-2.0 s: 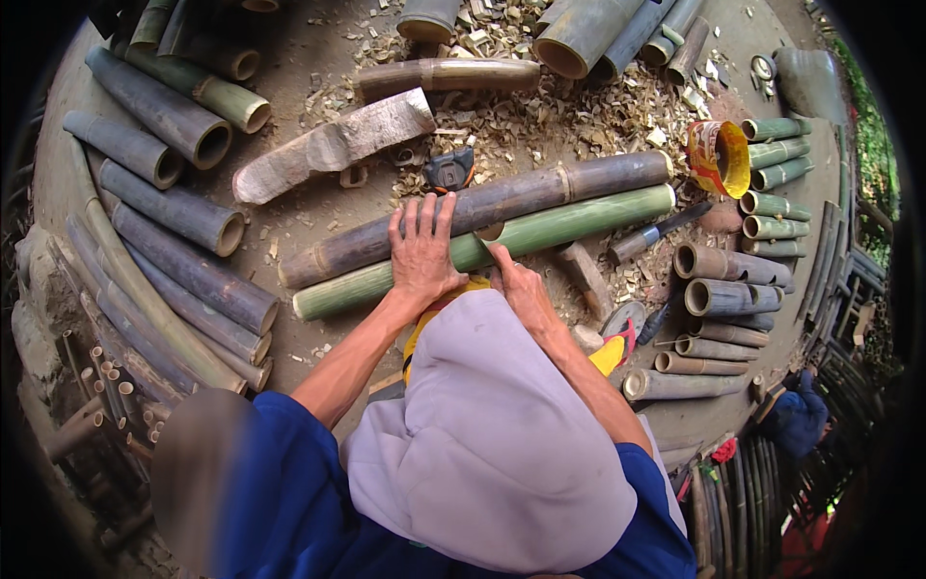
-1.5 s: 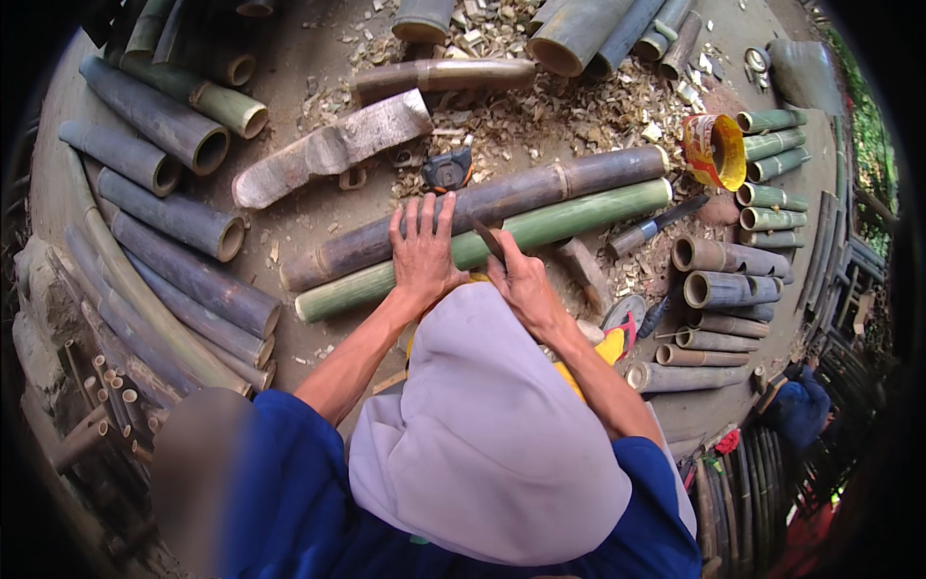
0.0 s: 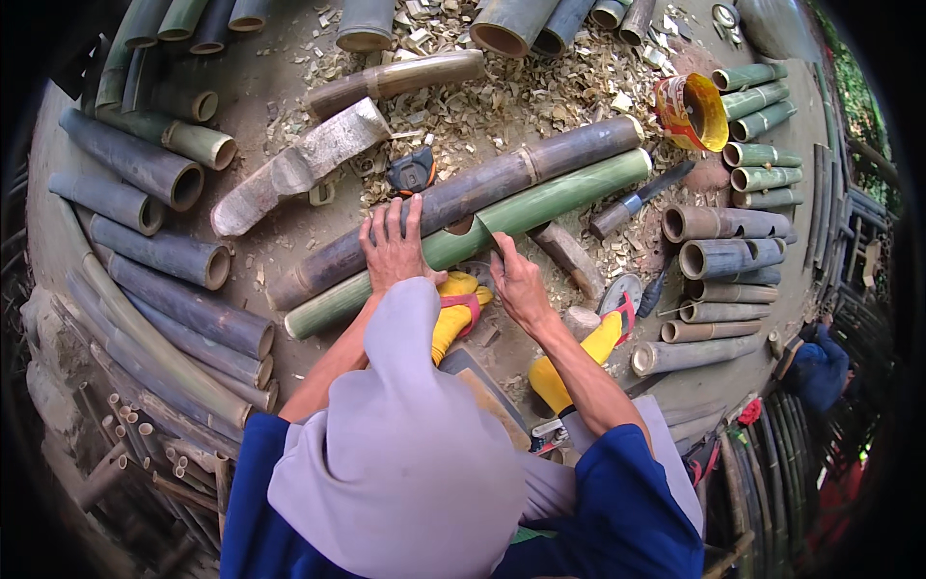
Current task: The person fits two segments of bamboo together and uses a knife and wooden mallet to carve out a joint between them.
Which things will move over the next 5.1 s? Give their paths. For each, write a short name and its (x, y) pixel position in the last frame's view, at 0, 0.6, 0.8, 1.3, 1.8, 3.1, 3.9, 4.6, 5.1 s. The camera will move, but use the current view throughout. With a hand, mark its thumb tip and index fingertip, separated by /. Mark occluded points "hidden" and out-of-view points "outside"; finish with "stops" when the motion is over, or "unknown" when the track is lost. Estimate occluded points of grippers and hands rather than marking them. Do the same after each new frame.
green bamboo segment with a notch: (470, 236) (470, 238) (470, 235) (515, 194) (507, 193) (319, 9) (609, 78) (658, 50) (658, 50)
dark purple-brown bamboo segment: (457, 198) (457, 198) (457, 198) (457, 198) (457, 198) (457, 198) (451, 182) (494, 158) (422, 63)
small black-handled carving knife: (492, 240) (489, 242) (493, 241) (672, 245) (714, 295) (701, 314) stops
left hand: (439, 274)/(415, 197) (438, 274)/(414, 197) (437, 273)/(413, 197) (427, 262)/(406, 187) (423, 272)/(432, 224) (274, 325)/outside (384, 254)/(378, 201) (353, 254)/(360, 185) (568, 132)/(527, 72)
right hand: (494, 258)/(496, 234) (489, 257)/(493, 238) (495, 259)/(502, 244) (654, 267)/(680, 245) (701, 300)/(720, 296) (534, 215)/(584, 185) (576, 134)/(583, 133) (653, 207)/(688, 173) (556, 259)/(573, 235)

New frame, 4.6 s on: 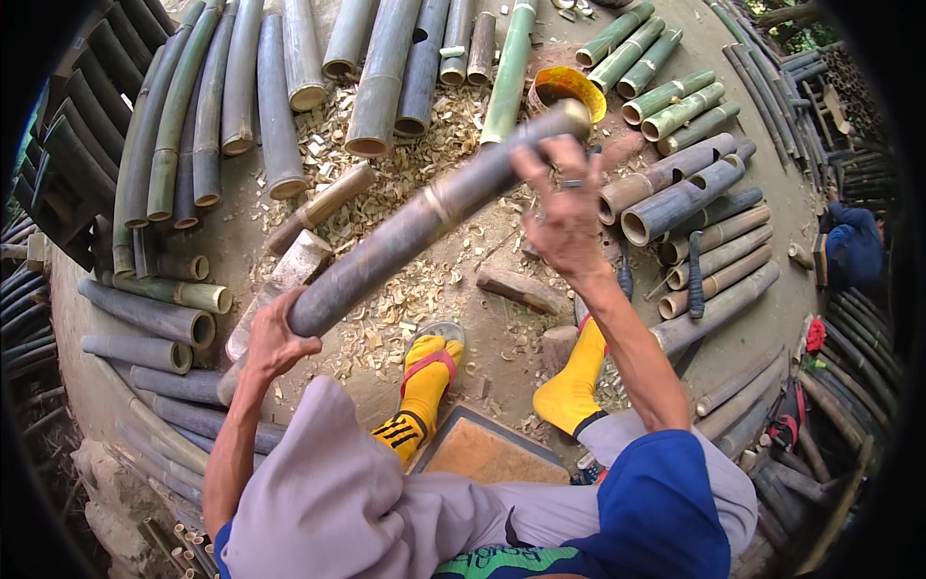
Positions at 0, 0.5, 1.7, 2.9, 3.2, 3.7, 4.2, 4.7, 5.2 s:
dark purple-brown bamboo segment: (405, 236) (272, 203) (420, 185) (479, 232) (480, 232) (487, 234) (486, 216) (477, 211) (476, 211)
small wooden support block: (519, 288) (517, 283) (462, 190) (465, 197) stops
left hand: (320, 340)/(314, 292) (291, 203)/(296, 182) (461, 218)/(439, 188) (434, 219)/(432, 188) (431, 215)/(432, 190) (506, 278)/(479, 275) (507, 274)/(481, 272) (501, 283)/(479, 280) (523, 280)/(495, 255)
right hand: (536, 203)/(530, 156) (520, 296)/(524, 269) (486, 195)/(469, 182) (482, 325)/(515, 271) (485, 330)/(517, 278) (487, 323)/(510, 289) (669, 165)/(671, 141) (548, 250)/(565, 247) (550, 246)/(562, 247)

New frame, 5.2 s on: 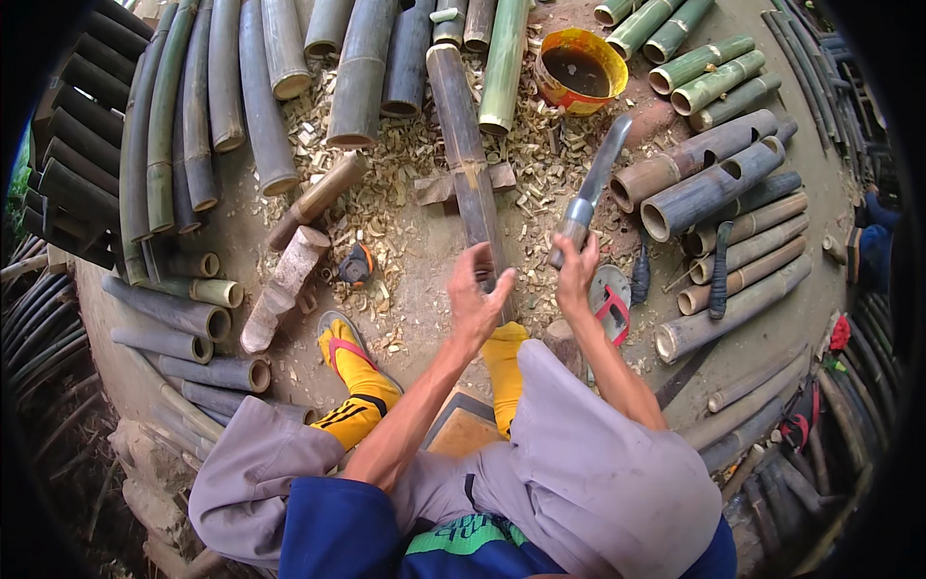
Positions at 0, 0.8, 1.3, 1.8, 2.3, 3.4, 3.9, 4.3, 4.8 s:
long-bladed machete: (592, 190) (409, 222) (409, 237) (411, 238) (405, 240) (399, 245) (405, 261) (417, 270) (417, 297)
thick wooden mallet: (561, 343) (575, 323) (537, 246) (532, 245) (564, 113) (505, 224) (568, 249) (564, 270) (551, 290)
left hand: (519, 277)/(492, 246) (369, 247)/(360, 247) (377, 253)/(356, 255) (374, 254)/(353, 257) (373, 253)/(351, 255) (372, 267)/(357, 260) (370, 301)/(362, 279) (353, 291)/(346, 273) (357, 314)/(355, 292)
right hand: (553, 235)/(569, 232) (572, 364)/(611, 322) (542, 296)/(569, 219) (541, 298)/(562, 221) (535, 227)/(592, 123) (540, 286)/(550, 200) (558, 288)/(585, 242) (554, 320)/(585, 274) (548, 338)/(577, 293)

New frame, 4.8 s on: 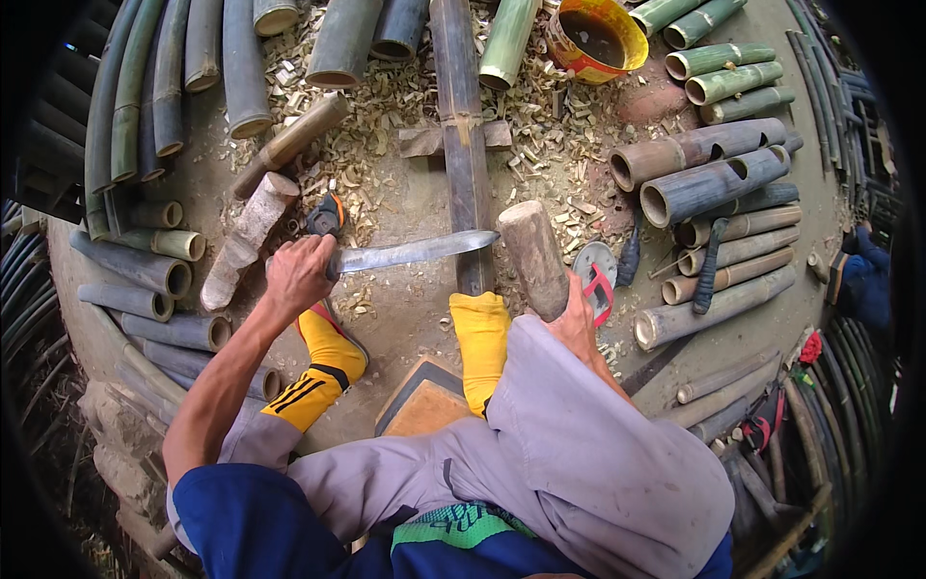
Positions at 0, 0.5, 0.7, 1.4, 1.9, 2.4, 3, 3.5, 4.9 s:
long-bladed machete: (394, 255) (392, 255) (391, 255) (386, 245) (391, 235) (390, 236) (383, 253) (393, 193) (377, 197)
thick wooden mallet: (537, 261) (535, 260) (534, 259) (468, 379) (501, 249) (461, 365) (589, 255) (539, 232) (494, 182)
right hand: (530, 311)/(565, 268) (531, 308)/(565, 263) (532, 309)/(565, 263) (526, 331)/(489, 325) (528, 285)/(505, 246) (525, 327)/(495, 291) (569, 300)/(603, 249) (534, 272)/(564, 192) (503, 218)/(488, 128)

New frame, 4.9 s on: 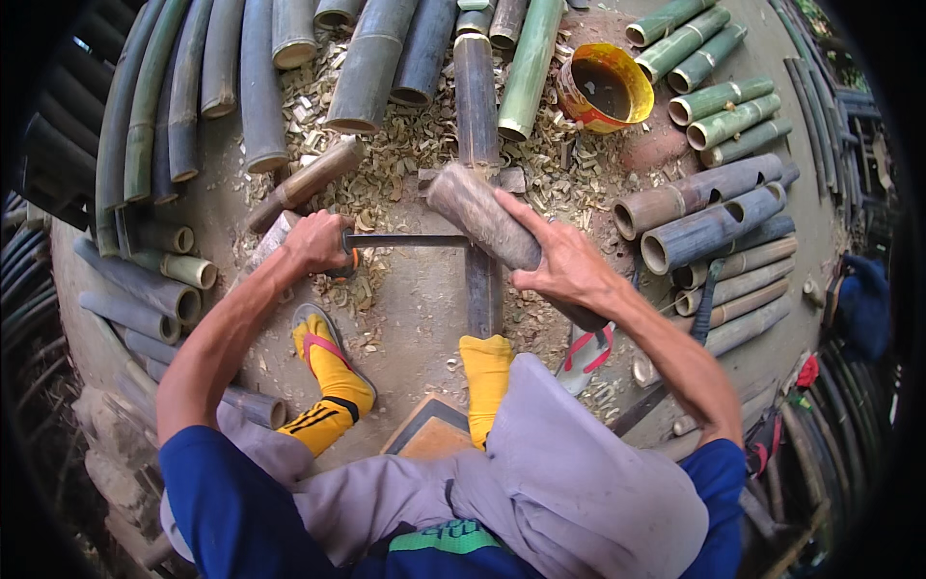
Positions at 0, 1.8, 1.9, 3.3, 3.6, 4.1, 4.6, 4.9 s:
long-bladed machete: (391, 240) (406, 284) (406, 283) (420, 223) (414, 245) (420, 243) (410, 268) (421, 247)
thick wooden mallet: (506, 237) (538, 290) (526, 301) (583, 246) (574, 259) (592, 265) (563, 282) (530, 281)
left hand: (341, 253)/(345, 238) (345, 287)/(344, 269) (344, 287)/(344, 269) (354, 254)/(353, 234) (354, 262)/(341, 250) (356, 265)/(334, 251) (348, 271)/(354, 251) (362, 271)/(361, 254)
right hand: (514, 272)/(502, 185) (539, 345)/(565, 286) (537, 352)/(556, 301) (569, 283)/(611, 217) (567, 302)/(609, 230) (553, 316)/(610, 246) (548, 337)/(593, 285) (520, 328)/(555, 272)

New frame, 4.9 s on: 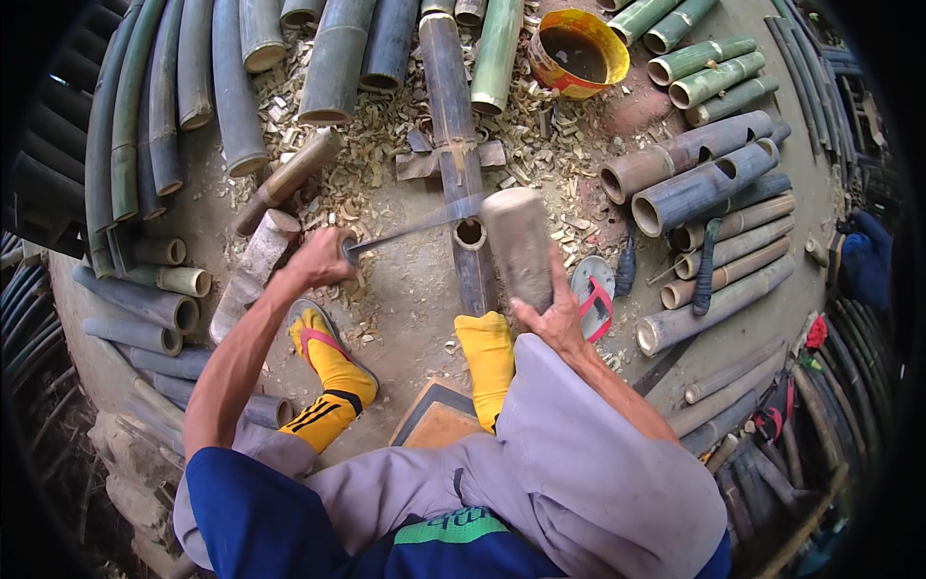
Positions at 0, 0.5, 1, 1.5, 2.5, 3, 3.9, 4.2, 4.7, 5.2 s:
small black-handled carving knife: (705, 269) (705, 269) (705, 269) (705, 269) (706, 267) (575, 288) (588, 218) (606, 67) (563, 151) (508, 252)
long-bladed machete: (405, 230) (646, 165) (743, 266) (739, 275) (725, 284) stops
thick wooden mallet: (521, 256) (532, 213) (547, 252) stops
black and orange tape measure: (331, 244) (331, 244) (388, 271) (351, 240) (218, 217) (224, 181) stops
small dark bamboo chip: (418, 140) (418, 140) (418, 140) (418, 140) (418, 140) (418, 140) (418, 140) (420, 157) (382, 117) (382, 117)
left hand: (350, 263)/(348, 245) (545, 272)/(536, 223) (387, 292)/(376, 249) (339, 256)/(329, 241) (230, 221)/(205, 200) (349, 187)/(346, 169) (418, 182)/(413, 148) (424, 167)/(424, 146) (491, 284)/(489, 260) (507, 254)/(529, 255)
right hand: (514, 304)/(544, 244) (533, 282)/(552, 240) (704, 292)/(722, 293) (713, 313)/(731, 307) (688, 275)/(704, 271) (566, 298)/(583, 276) (580, 233)/(594, 205) (622, 94)/(620, 77) (565, 275)/(541, 216) (559, 276)/(514, 249)

